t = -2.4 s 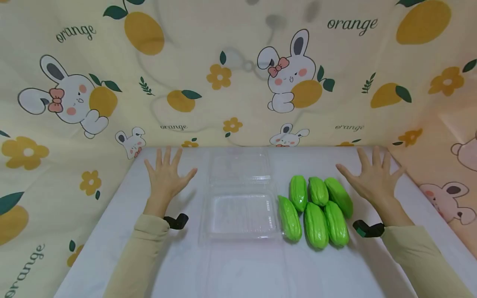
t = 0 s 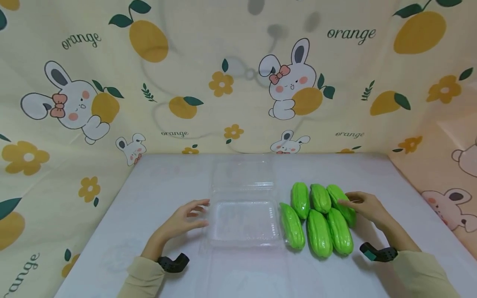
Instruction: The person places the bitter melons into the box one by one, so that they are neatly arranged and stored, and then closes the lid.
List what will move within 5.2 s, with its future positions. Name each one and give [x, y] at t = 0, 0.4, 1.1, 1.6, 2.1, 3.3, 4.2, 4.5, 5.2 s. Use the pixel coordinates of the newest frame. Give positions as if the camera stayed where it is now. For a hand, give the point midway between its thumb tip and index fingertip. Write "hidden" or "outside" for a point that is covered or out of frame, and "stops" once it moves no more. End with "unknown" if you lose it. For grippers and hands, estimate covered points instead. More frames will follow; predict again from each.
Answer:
green bitter melon: [341, 204] [342, 205] [343, 200] [343, 196] [339, 193] [317, 193] [295, 200] [286, 201] [267, 205]
right hand: [346, 198] [346, 200] [348, 195] [350, 190] [347, 187] [324, 188] [305, 196] [296, 197] [275, 201]

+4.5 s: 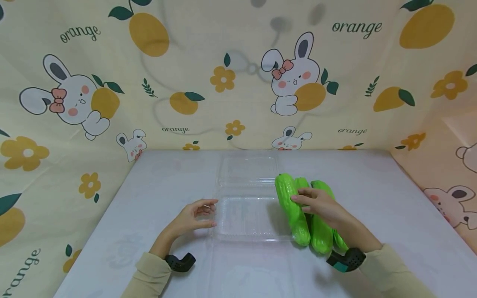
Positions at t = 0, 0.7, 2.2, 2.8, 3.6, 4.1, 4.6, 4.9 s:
green bitter melon: [288, 198] [269, 202] [233, 209] [228, 213] stops
right hand: [298, 194] [277, 198] [240, 209] [233, 214] [241, 211] [252, 214] [266, 214] [279, 212]

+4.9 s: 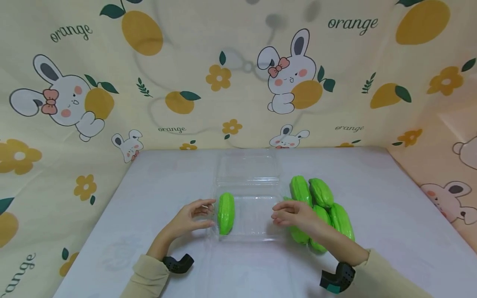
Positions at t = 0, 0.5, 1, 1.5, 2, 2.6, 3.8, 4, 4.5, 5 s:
green bitter melon: [342, 224] [342, 224] [342, 224] [342, 224] [342, 224] [341, 226] [346, 223] [348, 220] [350, 212] [341, 206]
right hand: [277, 211] [306, 211] [328, 211] [351, 206] [356, 210] [352, 217] [355, 215] [359, 213] [362, 205] [354, 199]

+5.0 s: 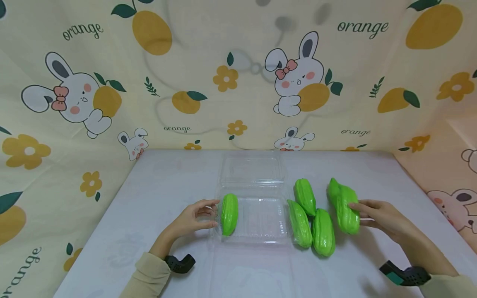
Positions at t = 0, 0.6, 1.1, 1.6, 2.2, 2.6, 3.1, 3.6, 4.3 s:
green bitter melon: [347, 210] [327, 205] [313, 204] [299, 205] [282, 208] [270, 211] [257, 213] [250, 213] [246, 215]
right hand: [359, 204] [339, 199] [324, 197] [309, 199] [292, 200] [278, 204] [263, 207] [258, 208] [253, 212]

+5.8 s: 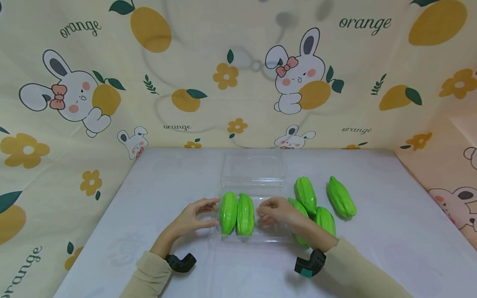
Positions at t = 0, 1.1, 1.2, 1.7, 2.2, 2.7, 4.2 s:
right hand: [262, 209] [285, 205] [289, 205] [302, 206] [321, 210] [335, 214] [333, 221]

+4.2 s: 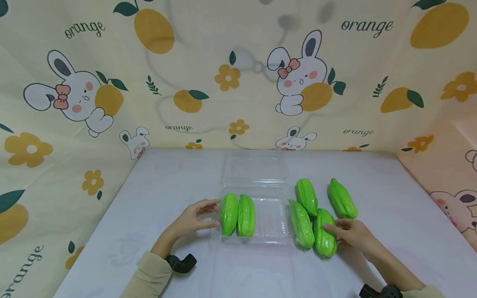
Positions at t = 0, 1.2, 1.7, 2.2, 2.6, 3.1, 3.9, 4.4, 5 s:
green bitter melon: [325, 233] [330, 228] [329, 223] [324, 219] [317, 216] [305, 213] [286, 212] [276, 211] [267, 210]
right hand: [334, 223] [339, 218] [339, 212] [333, 209] [328, 207] [313, 204] [295, 203] [284, 202] [274, 202]

